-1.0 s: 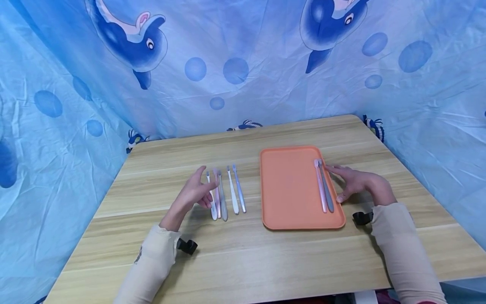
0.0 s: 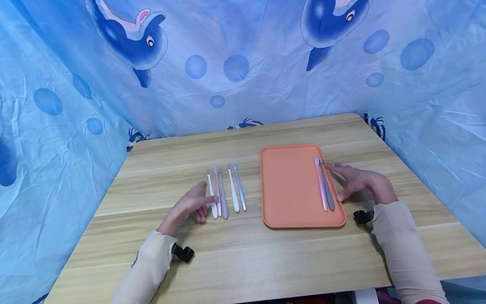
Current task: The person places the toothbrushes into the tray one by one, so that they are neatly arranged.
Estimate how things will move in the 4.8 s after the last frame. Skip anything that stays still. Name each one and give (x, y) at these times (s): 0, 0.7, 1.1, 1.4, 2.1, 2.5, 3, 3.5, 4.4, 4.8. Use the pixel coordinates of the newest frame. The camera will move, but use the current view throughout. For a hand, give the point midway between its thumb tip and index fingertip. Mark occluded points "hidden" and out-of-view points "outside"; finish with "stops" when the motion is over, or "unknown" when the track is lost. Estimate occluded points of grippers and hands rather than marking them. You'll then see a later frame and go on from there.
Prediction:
white toothbrush: (212, 194) (212, 195) (211, 194) (209, 193) (207, 193) (207, 193) (207, 193) (207, 193) (208, 190) (207, 184)

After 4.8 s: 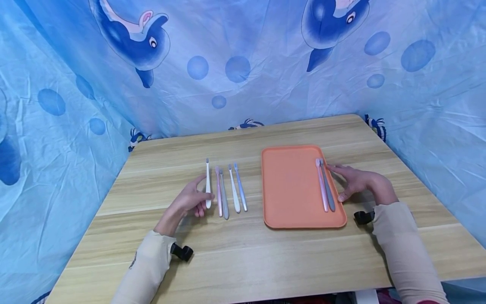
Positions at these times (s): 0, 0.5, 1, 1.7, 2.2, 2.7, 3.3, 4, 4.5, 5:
white toothbrush: (208, 183) (212, 179) (223, 173) (248, 169) (266, 171) (280, 170) (296, 170) (312, 173) (315, 179) (315, 183)
left hand: (204, 186) (209, 182) (220, 175) (247, 171) (265, 173) (279, 174) (296, 174) (313, 176) (317, 182) (317, 188)

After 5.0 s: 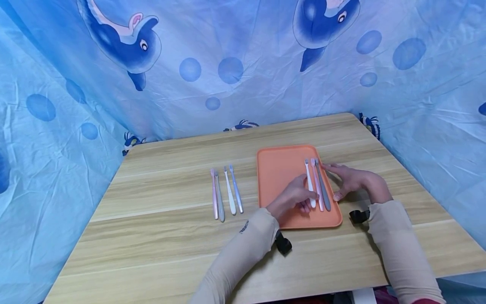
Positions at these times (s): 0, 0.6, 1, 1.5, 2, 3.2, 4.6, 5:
left hand: (311, 188) (310, 186) (308, 179) (297, 169) (291, 163) (245, 158) (208, 179) (207, 185)

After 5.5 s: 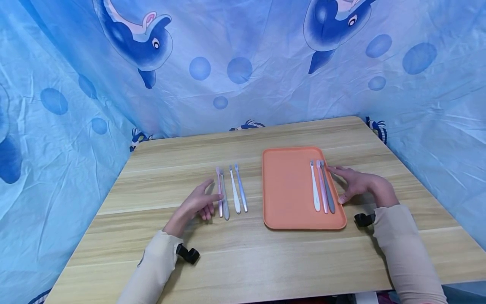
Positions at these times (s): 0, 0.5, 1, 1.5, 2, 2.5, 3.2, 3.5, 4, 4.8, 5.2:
pink toothbrush: (219, 192) (219, 192) (219, 192) (219, 191) (217, 191) (216, 191) (213, 191) (213, 192) (213, 191) (216, 182) (227, 174)
left hand: (212, 189) (211, 193) (212, 194) (210, 195) (210, 194) (208, 195) (209, 194) (209, 194) (208, 194) (214, 185) (226, 177)

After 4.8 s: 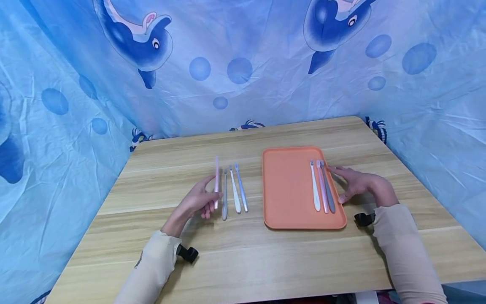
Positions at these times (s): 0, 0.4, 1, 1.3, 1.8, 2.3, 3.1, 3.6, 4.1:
pink toothbrush: (216, 182) (228, 174) (253, 170) (268, 172) (285, 176) (299, 179) (309, 183) stops
left hand: (215, 186) (226, 177) (252, 174) (267, 176) (284, 180) (298, 183) (310, 187) stops

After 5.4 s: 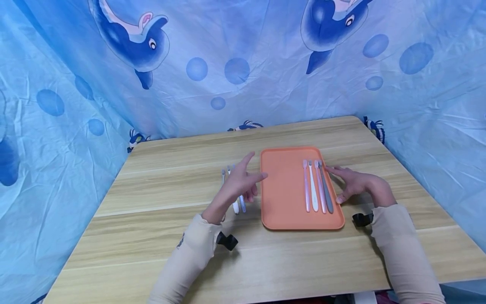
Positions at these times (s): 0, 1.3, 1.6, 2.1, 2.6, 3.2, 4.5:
gray toothbrush: (223, 195) (223, 195) (223, 195) (223, 195) (224, 195) (222, 195) (228, 179)
left hand: (258, 162) (217, 188) (218, 192) (219, 197) (219, 198) (219, 198) (225, 180)

